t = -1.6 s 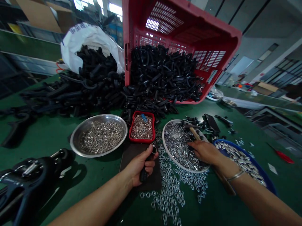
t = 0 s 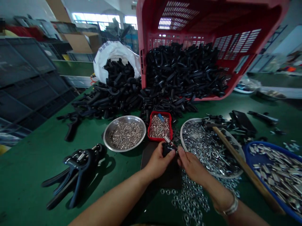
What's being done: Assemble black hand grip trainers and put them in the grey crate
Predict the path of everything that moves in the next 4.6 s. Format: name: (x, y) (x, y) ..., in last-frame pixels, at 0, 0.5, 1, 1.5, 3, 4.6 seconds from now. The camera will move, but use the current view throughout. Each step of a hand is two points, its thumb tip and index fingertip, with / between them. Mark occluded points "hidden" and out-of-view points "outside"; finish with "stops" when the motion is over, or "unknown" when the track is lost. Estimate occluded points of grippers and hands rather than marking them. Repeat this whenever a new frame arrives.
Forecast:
black hand grip trainer: (169, 149) (167, 149) (167, 148) (163, 158) (160, 155) (164, 157)
wooden-handled hammer: (242, 161) (242, 161) (242, 161) (242, 161) (242, 161) (225, 155)
left hand: (176, 150)/(171, 146) (174, 146)/(168, 148) (174, 147)/(170, 149) (168, 171)/(161, 155) (164, 137)/(160, 133) (169, 149)/(166, 148)
right hand: (179, 149)/(179, 166) (178, 149)/(176, 158) (174, 152)/(174, 156) (171, 156)/(168, 152) (206, 143)/(207, 137) (228, 172)/(229, 160)

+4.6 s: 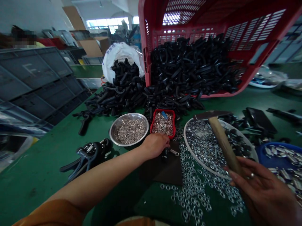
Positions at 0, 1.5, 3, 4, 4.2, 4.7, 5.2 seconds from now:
black hand grip trainer: (165, 154) (163, 144) (162, 143) (161, 153) stops
wooden-handled hammer: (229, 154) (236, 153) stops
left hand: (170, 146)/(167, 145) (176, 159)/(161, 138) (156, 122)/(166, 125) (162, 137)/(163, 148) (164, 137)/(164, 150) (172, 170)/(157, 136) (164, 175)/(163, 140)
right hand: (230, 171)/(234, 159) (196, 144)/(196, 138) (165, 138)/(169, 138) (160, 150)/(159, 152) (159, 151)/(161, 154) (164, 142)/(163, 146) (167, 128)/(165, 128)

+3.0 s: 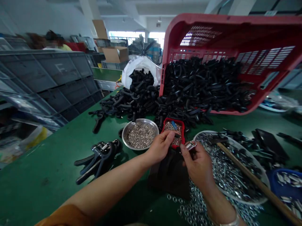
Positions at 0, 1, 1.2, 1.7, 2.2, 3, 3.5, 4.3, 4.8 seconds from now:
black hand grip trainer: (177, 152) (174, 162) (174, 164) (173, 162) (171, 164) (168, 163) (168, 165) (169, 166) (169, 168)
left hand: (175, 131)/(181, 135) (177, 146)/(176, 157) (178, 147)/(176, 159) (183, 181)/(168, 144) (173, 185)/(173, 149) (169, 133)/(168, 132) (168, 155)/(167, 154) (171, 159)/(167, 157) (172, 185)/(168, 157)
right hand: (181, 148)/(184, 149) (174, 159)/(172, 161) (172, 159)/(172, 163) (177, 152)/(174, 155) (177, 138)/(175, 138) (182, 155)/(182, 158) (185, 158)/(184, 160) (181, 160)/(179, 157) (188, 169)/(178, 158)

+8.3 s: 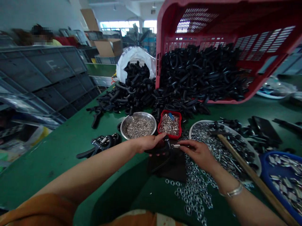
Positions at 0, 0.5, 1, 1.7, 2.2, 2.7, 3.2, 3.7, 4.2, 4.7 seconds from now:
blue-handled awl: (171, 117) (171, 117) (176, 114) (185, 143) (186, 140) (177, 141) (177, 118) (171, 117) stops
left hand: (167, 133)/(166, 153) (164, 147)/(161, 136) (164, 148)/(163, 136) (163, 146)/(162, 136) (163, 147)/(163, 136) (163, 146)/(163, 136) (152, 135)/(152, 131) (142, 131)/(141, 131) (141, 128)/(140, 129) (143, 128)/(145, 127)
right hand: (179, 147)/(176, 143) (174, 124)/(174, 123) (173, 123)/(171, 120) (174, 145)/(175, 144) (175, 141)/(176, 142) (168, 145)/(168, 144) (173, 121)/(177, 124) (142, 129)/(145, 128) (144, 127)/(147, 127) (173, 136)/(174, 136)

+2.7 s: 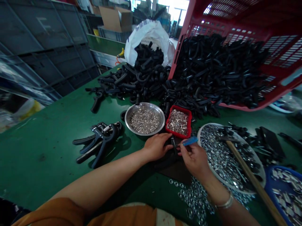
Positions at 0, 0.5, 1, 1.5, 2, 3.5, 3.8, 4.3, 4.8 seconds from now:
blue-handled awl: (188, 143) (188, 117) (181, 115) stops
left hand: (172, 145)/(173, 134) (162, 132)/(162, 127) (150, 125)/(148, 124) (149, 122)/(148, 122) (152, 121)/(154, 121) (177, 144)/(177, 145) (182, 141)/(179, 150) (177, 138)/(177, 141) (168, 143)/(168, 143)
right hand: (180, 146)/(179, 145) (186, 120)/(189, 124) (150, 122)/(153, 122) (153, 120)/(156, 121) (186, 136)/(185, 136) (190, 150)/(185, 145) (183, 145)/(179, 144) (181, 148)/(179, 148) (179, 151)/(178, 150)

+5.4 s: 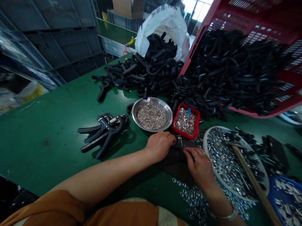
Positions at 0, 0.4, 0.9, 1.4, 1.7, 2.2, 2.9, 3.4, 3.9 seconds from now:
black hand grip trainer: (175, 151) (176, 150) (176, 150) (177, 151) (183, 153) (186, 152) (186, 153) (188, 155) (184, 153)
left hand: (173, 142)/(174, 143) (173, 142)/(174, 143) (173, 143)/(174, 143) (177, 143)/(178, 144) (185, 147)/(185, 146) (185, 147)/(182, 144) (182, 149)/(183, 148) (185, 155)/(189, 150) (179, 168)/(186, 153)
right hand: (186, 151)/(184, 151) (186, 152)/(183, 151) (187, 154)/(182, 152) (188, 157)/(182, 150) (196, 161)/(193, 151) (197, 164)/(193, 156) (196, 166)/(192, 156) unknown

